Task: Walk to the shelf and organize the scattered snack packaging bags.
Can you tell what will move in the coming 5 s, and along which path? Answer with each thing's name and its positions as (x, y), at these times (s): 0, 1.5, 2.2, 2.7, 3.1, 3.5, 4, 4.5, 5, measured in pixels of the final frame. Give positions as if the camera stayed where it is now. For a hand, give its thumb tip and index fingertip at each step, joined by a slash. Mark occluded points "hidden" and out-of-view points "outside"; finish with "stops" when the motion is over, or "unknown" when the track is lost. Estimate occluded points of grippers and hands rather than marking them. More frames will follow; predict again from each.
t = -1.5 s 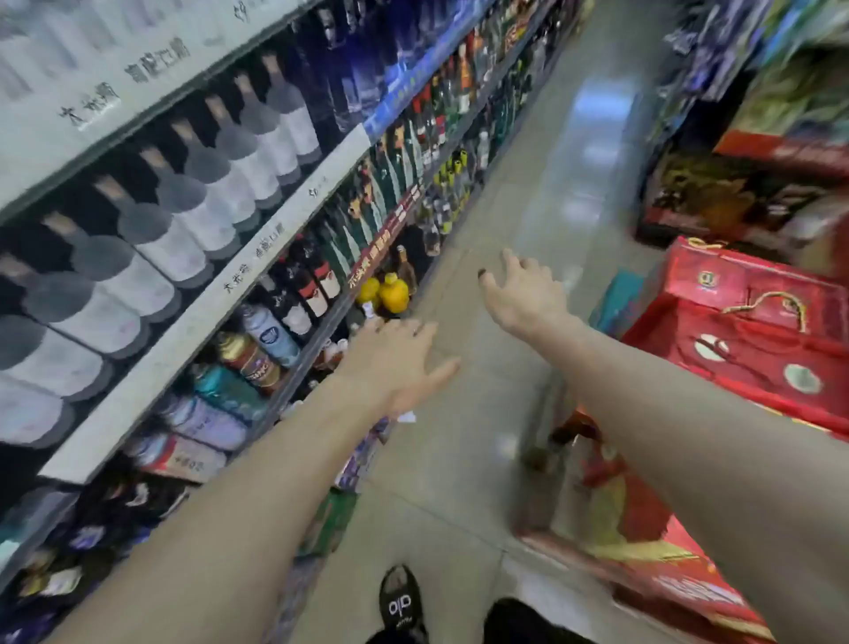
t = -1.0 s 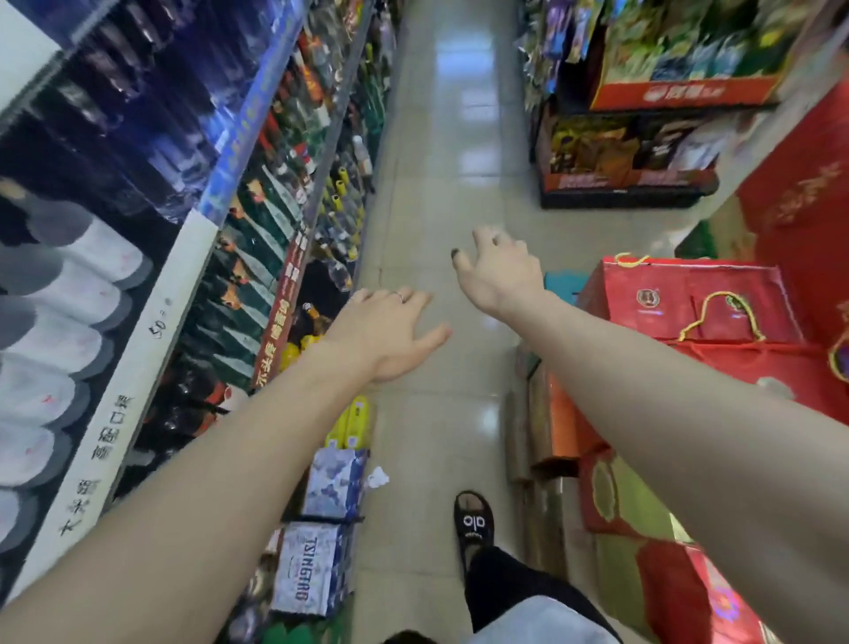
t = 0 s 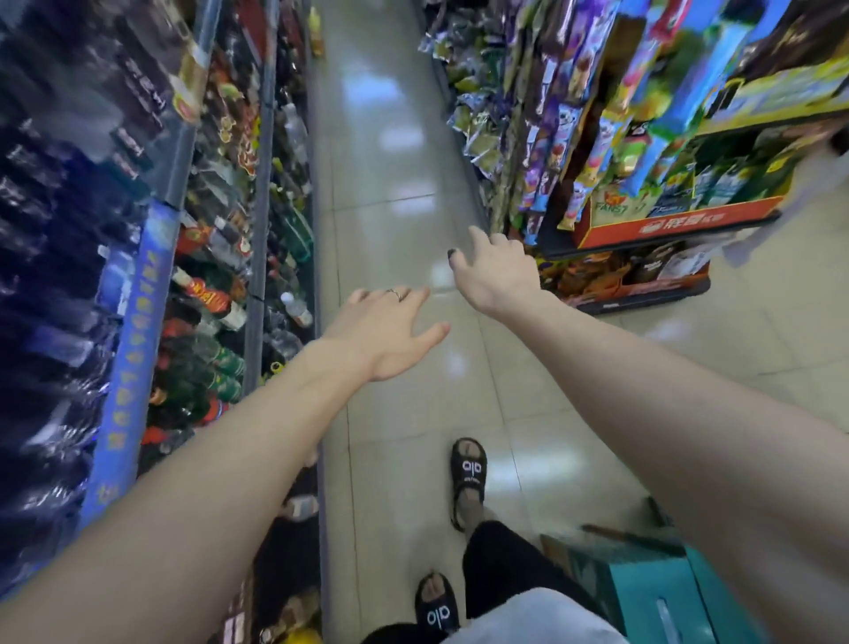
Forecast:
silver and yellow Style chip bag: hidden hidden hidden hidden (485, 150) (487, 154) (473, 146) (471, 131) (473, 114)
silver and yellow Style chip bag: hidden hidden hidden (476, 124) (476, 124) (477, 136) (473, 140) (472, 144) (471, 134)
left hand: (446, 322)/(424, 292) outside outside (458, 70)/(468, 75) (477, 126)/(491, 124) (479, 140)/(498, 133) (477, 146)/(497, 139) (479, 147)/(492, 142) (485, 134)/(491, 128)
right hand: (457, 250)/(475, 235) outside (450, 1)/(461, 12) (471, 87)/(479, 97) (494, 143)/(502, 151) (496, 156)/(508, 165) (492, 150)/(503, 164) (487, 141)/(494, 144) (492, 143)/(499, 159)

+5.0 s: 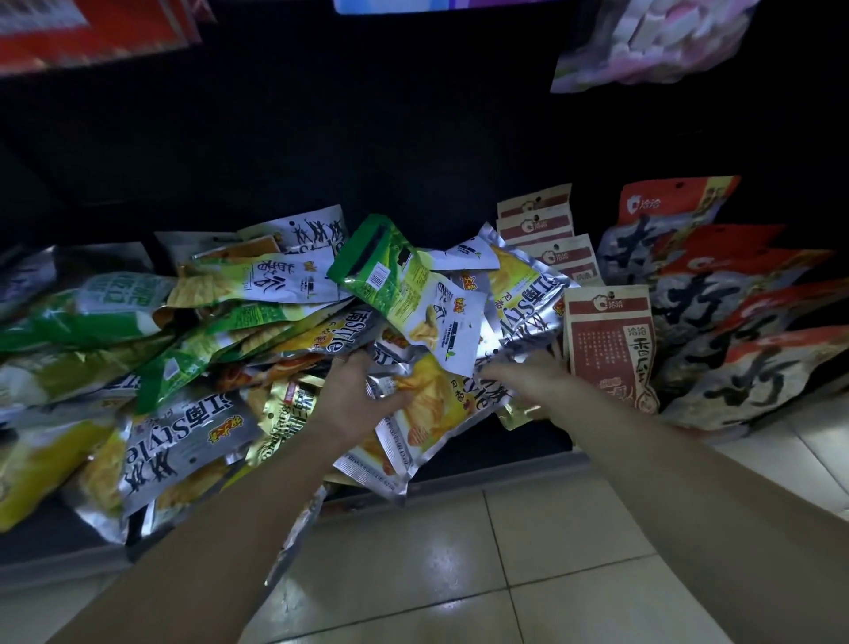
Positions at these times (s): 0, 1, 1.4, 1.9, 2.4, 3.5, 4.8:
green and white chip bag: (411, 292) (422, 275) (419, 263) (427, 235) (325, 297) (158, 304) outside
green and white chip bag: (259, 280) (259, 280) (267, 199) (277, 260) (284, 309) (145, 324) outside
bunch of green and white chip bags: hidden hidden hidden hidden hidden (246, 272) outside
silver and yellow Style chip bag: (431, 405) (445, 453) (445, 453) (445, 453) (445, 453) (445, 453) hidden
silver and yellow Style chip bag: (378, 451) (394, 416) stops
left hand: (413, 394)/(380, 373) (381, 298)/(384, 255) (281, 245)/(277, 255) (269, 267)/(260, 278) (260, 284)/(286, 308) (95, 306)/(139, 322) outside
right hand: (471, 372)/(504, 366) (481, 277)/(466, 295) (436, 244)/(433, 266) (443, 244)/(440, 239) (307, 275)/(312, 263) (302, 287)/(328, 282) outside

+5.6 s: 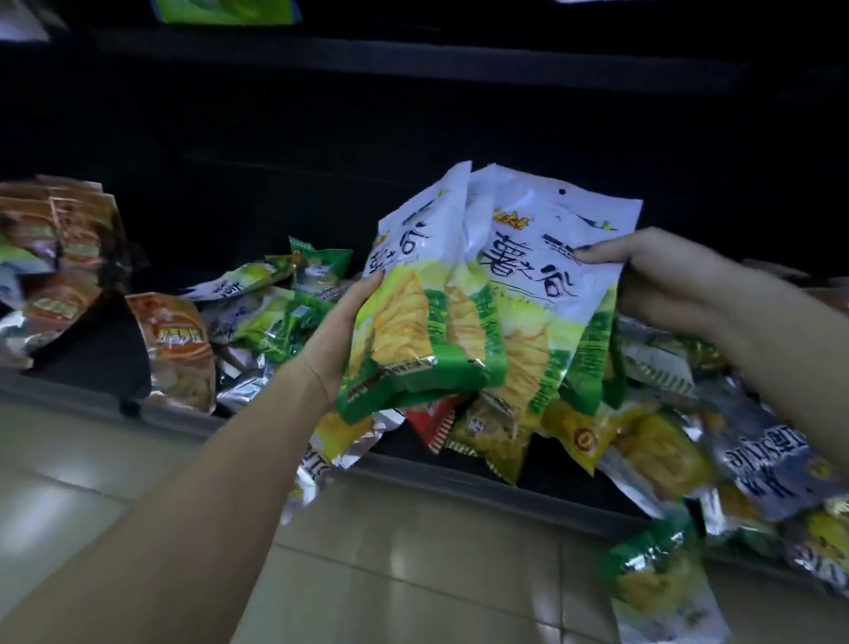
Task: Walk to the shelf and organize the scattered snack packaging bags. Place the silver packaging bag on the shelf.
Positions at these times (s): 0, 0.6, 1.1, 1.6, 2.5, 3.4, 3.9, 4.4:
green and white chip bag: (471, 305) (288, 234) (341, 257) hidden hidden hidden hidden hidden
green and white chip bag: (405, 305) (247, 231) (316, 262) (319, 266) hidden (310, 276) stops
bunch of green and white chip bags: (550, 292) (354, 218) (375, 231) (380, 257) (373, 267) stops
green and white chip bag: (661, 582) (661, 582) (661, 582) (661, 582) (689, 613) (539, 365) (404, 224) (441, 216)
left hand: (390, 281)/(424, 304) (224, 210)/(244, 231) (301, 253)/(270, 229) (368, 257)/(343, 247) (696, 599)/(650, 518) (483, 336)/(493, 331) (389, 249)/(380, 243) (423, 246)/(395, 254)
right hand: (570, 255)/(555, 249) (363, 204)/(371, 200) (358, 219)/(401, 190) (418, 225)/(455, 190) (762, 546)/(755, 532) (619, 367)/(603, 365) (463, 227)/(466, 231) (517, 259)/(518, 241)

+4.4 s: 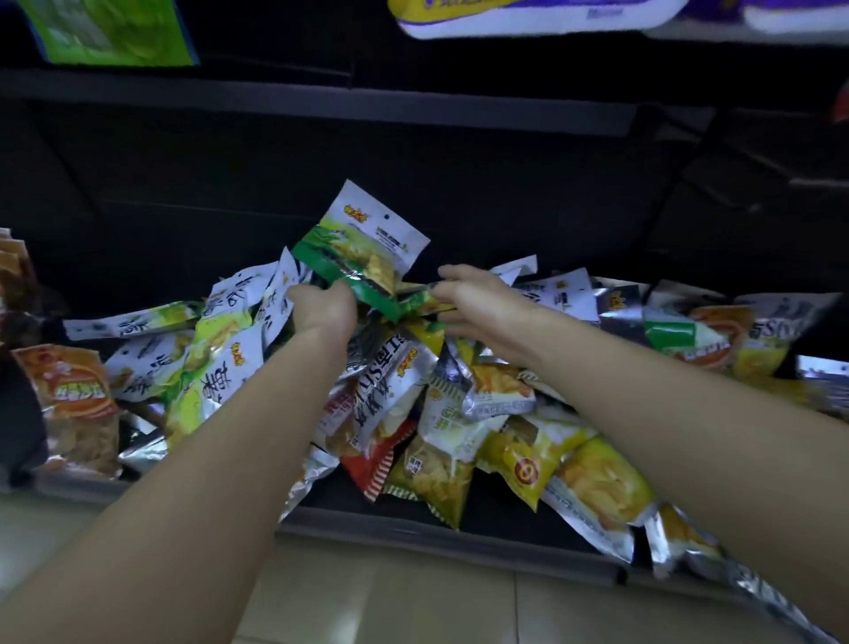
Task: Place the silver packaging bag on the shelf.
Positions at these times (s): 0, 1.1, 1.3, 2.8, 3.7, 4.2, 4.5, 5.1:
left hand: (340, 280)/(317, 289) outside outside outside outside outside outside outside
right hand: (432, 289)/(437, 271) outside outside outside outside outside outside outside

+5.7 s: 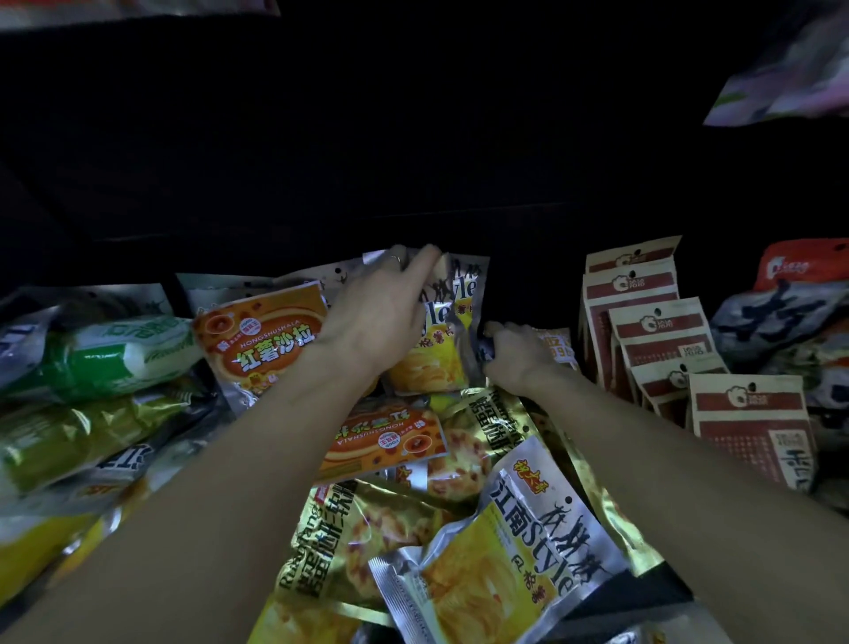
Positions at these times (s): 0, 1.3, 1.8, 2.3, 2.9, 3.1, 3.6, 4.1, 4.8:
silver and yellow Style chip bag: (424, 343) (446, 336) (451, 339) (452, 340) (443, 326) (447, 326) (451, 323) (455, 329) (441, 332)
silver and yellow Style chip bag: (487, 348) (501, 330) (474, 281) (470, 276) (455, 274) stops
left hand: (413, 295)/(431, 236) (449, 321)/(429, 235) (456, 334)/(433, 260) (451, 345)/(431, 257) (425, 322)/(382, 286) (439, 341)/(407, 324) (444, 329)/(411, 339) (436, 300)/(405, 294) (444, 350)/(393, 328)
right hand: (489, 362)/(487, 336) (517, 316)/(504, 312) (492, 278)/(476, 274) (478, 360)/(477, 324) (465, 343)/(477, 333) (471, 349)/(476, 335) (463, 340)/(489, 316) (497, 290)/(498, 287) (478, 367)/(510, 373)

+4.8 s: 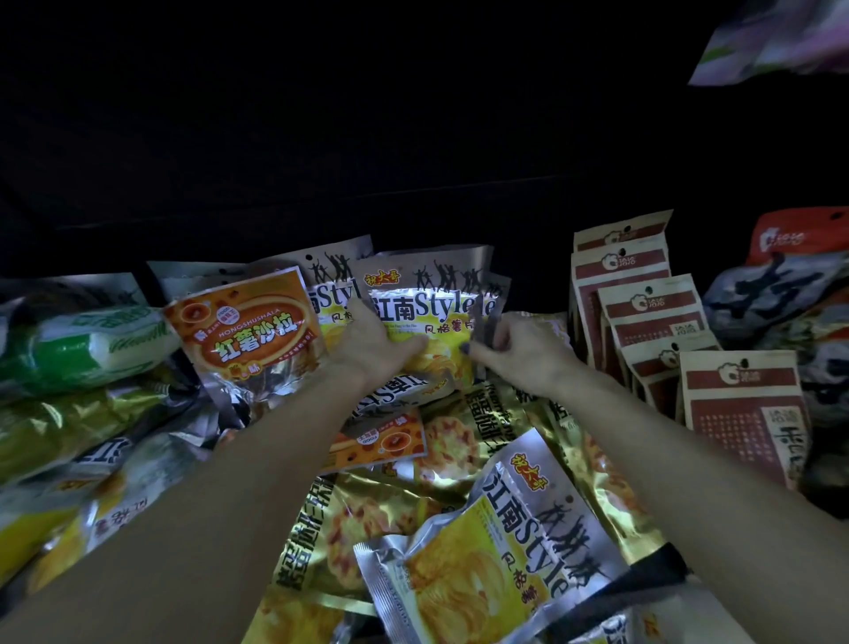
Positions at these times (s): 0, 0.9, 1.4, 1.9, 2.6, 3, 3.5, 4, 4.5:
silver and yellow Style chip bag: (424, 316) (426, 328) (434, 328) (445, 341) (450, 334) (445, 337) (445, 319) (455, 327) (455, 327)
gold foil snack bag: (604, 478) (604, 478) (604, 478) (604, 478) (604, 478) (604, 478) (604, 478) (637, 476) (605, 476)
left hand: (427, 334)/(376, 314) (417, 324)/(372, 315) (429, 337)/(381, 317) (422, 337)/(402, 348) (410, 297)/(396, 306) (393, 308)/(382, 312) (508, 342)/(502, 310) (552, 413)/(529, 371) (510, 399)/(518, 403)
right hand: (463, 351)/(497, 357) (477, 396)/(487, 360) (464, 373)/(476, 364) (467, 376)/(490, 377) (475, 301)/(498, 296) (469, 304)/(488, 299) (570, 348)/(553, 335) (560, 367)/(552, 347) (503, 360)/(568, 315)

